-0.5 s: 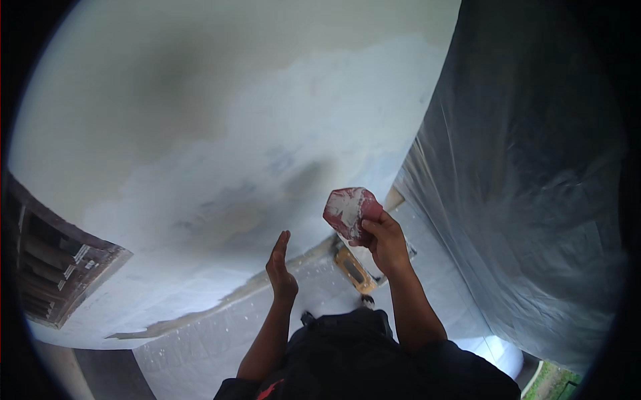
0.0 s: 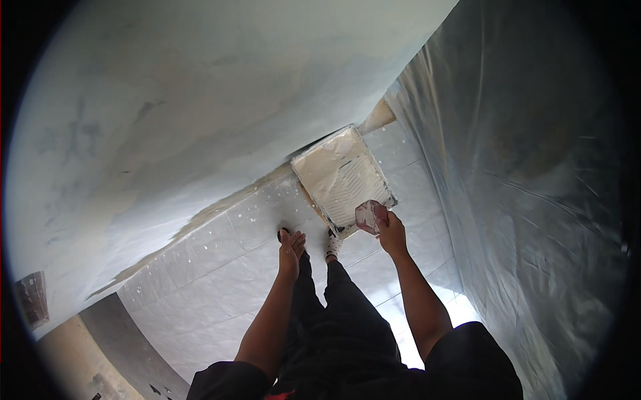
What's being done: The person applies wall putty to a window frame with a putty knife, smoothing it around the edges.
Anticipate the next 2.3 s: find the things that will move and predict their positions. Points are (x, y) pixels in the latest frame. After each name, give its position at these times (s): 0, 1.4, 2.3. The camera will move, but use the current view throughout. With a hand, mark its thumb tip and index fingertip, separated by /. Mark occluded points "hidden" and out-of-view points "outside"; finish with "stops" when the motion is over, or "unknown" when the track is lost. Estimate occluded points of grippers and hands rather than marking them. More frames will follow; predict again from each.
red putty scraper: (371, 217) (327, 191) (321, 185)
left hand: (280, 229)/(299, 230) (294, 201)/(310, 204) (292, 201)/(310, 203)
right hand: (379, 218)/(380, 213) (336, 189)/(334, 187) (330, 182)/(330, 180)

